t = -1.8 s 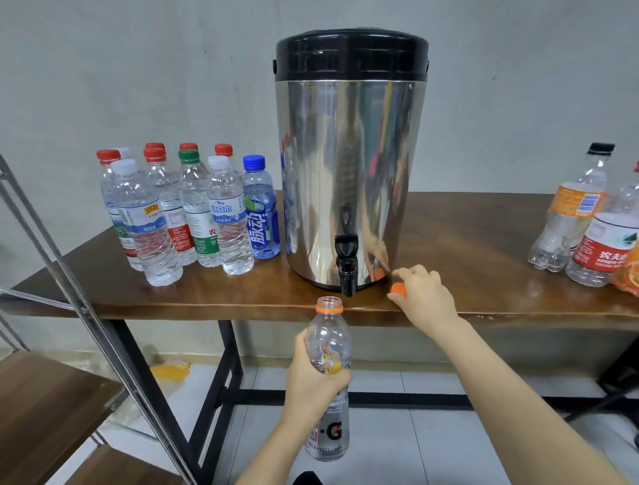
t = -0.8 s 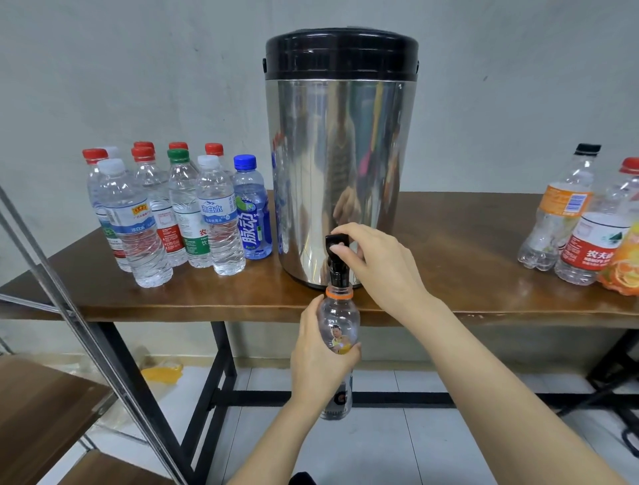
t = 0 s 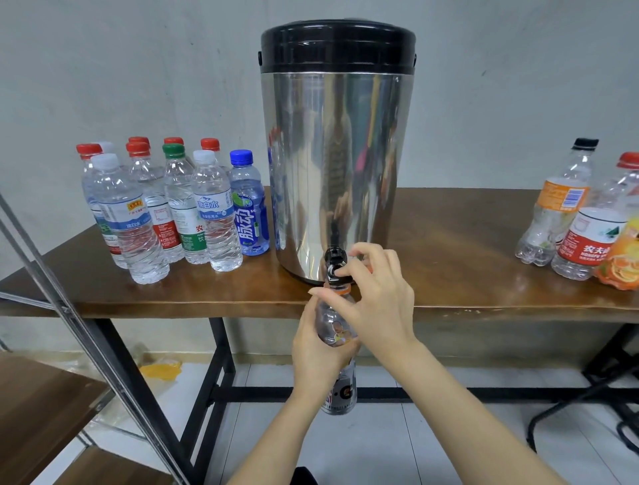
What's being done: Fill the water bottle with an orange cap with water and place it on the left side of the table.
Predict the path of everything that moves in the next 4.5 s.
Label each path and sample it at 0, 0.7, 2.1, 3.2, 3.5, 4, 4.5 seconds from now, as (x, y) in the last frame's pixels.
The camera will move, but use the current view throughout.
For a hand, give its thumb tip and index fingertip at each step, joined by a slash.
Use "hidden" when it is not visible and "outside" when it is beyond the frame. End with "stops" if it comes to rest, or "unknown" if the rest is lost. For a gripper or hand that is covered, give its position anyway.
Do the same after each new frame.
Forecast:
black dispenser tap lever: (337, 266) (347, 257) stops
right hand: (314, 279)/(340, 274) (360, 260)/(356, 259) stops

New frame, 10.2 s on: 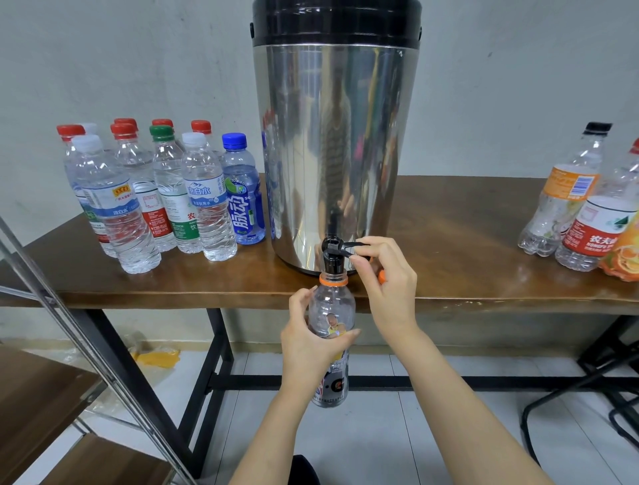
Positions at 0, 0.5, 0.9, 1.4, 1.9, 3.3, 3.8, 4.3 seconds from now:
clear Gatorade bottle: (332, 341) (332, 341) (331, 340) (332, 342) (331, 349) (242, 353) (223, 341) (166, 242)
orange bottle cap: (382, 276) (382, 276) (382, 276) (382, 276) (387, 276) (235, 281) (215, 266) (136, 157)
black dispenser tap lever: (345, 249) (348, 251) (349, 249) (331, 227) stops
left hand: (359, 335)/(318, 292) (359, 336)/(317, 293) (360, 337)/(318, 293) (359, 337)/(319, 293) (361, 350)/(318, 293) (281, 353)/(232, 297) (259, 338)/(209, 286) (195, 223)/(127, 185)
right hand: (357, 254)/(355, 253) (365, 254)/(356, 248) (366, 248)/(355, 246) (308, 218)/(313, 221) (373, 278)/(383, 257) (231, 286)/(224, 256) (205, 273)/(207, 250) (216, 225)/(217, 212)

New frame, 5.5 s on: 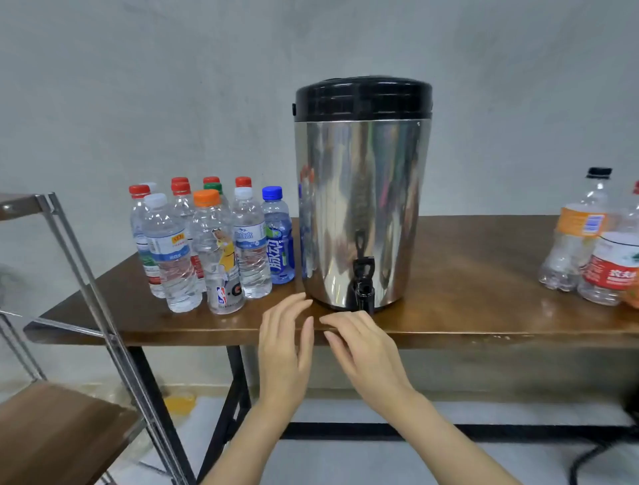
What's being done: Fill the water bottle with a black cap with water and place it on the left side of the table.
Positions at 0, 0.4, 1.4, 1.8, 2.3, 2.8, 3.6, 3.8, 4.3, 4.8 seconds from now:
clear bottle with orange label: (576, 232) (576, 232) (576, 232) (563, 241) (502, 281) (440, 350) (403, 379) (396, 381) (364, 409) (368, 392)
black bottle cap: (599, 173) (599, 173) (599, 173) (592, 188) (533, 196) (497, 236) (432, 309) (421, 302) (434, 315) hidden
left hand: (308, 316)/(308, 298) (463, 305)/(466, 287) (560, 266)/(547, 230) (562, 271)/(562, 254) (521, 311)/(491, 272) (459, 380)/(437, 320) (433, 386)/(407, 340) (427, 387)/(396, 337) (383, 403)/(360, 363) (390, 382)/(359, 333)
right hand: (329, 329)/(323, 319) (493, 307)/(481, 292) (575, 288)/(598, 260) (563, 281)/(586, 252) (548, 226)/(527, 232) (439, 253)/(468, 281) (406, 314)/(414, 309) (413, 310)/(397, 298) (426, 315)/(426, 304) (404, 278)/(398, 266)

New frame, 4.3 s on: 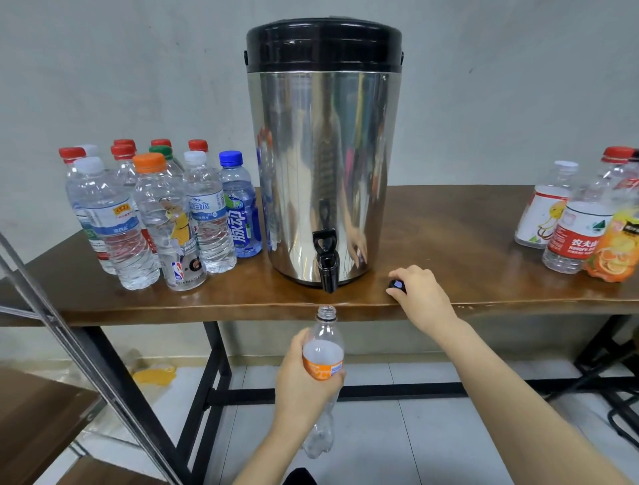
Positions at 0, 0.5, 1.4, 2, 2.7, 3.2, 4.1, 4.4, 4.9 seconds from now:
black dispenser tap lever: (324, 241) (324, 241) (326, 241) (331, 268) (338, 262) stops
clear bottle with orange label: (323, 380) (327, 364) (329, 353) stops
left hand: (344, 373)/(321, 335) (351, 353)/(321, 306) (356, 342)/(323, 303) (353, 341)/(321, 299) (351, 342)/(322, 298) (351, 343)/(323, 302) stops
right hand: (390, 286)/(391, 274) (366, 250)/(360, 237) (324, 238)/(321, 232) (309, 275)/(338, 276) (345, 267)/(348, 265) stops

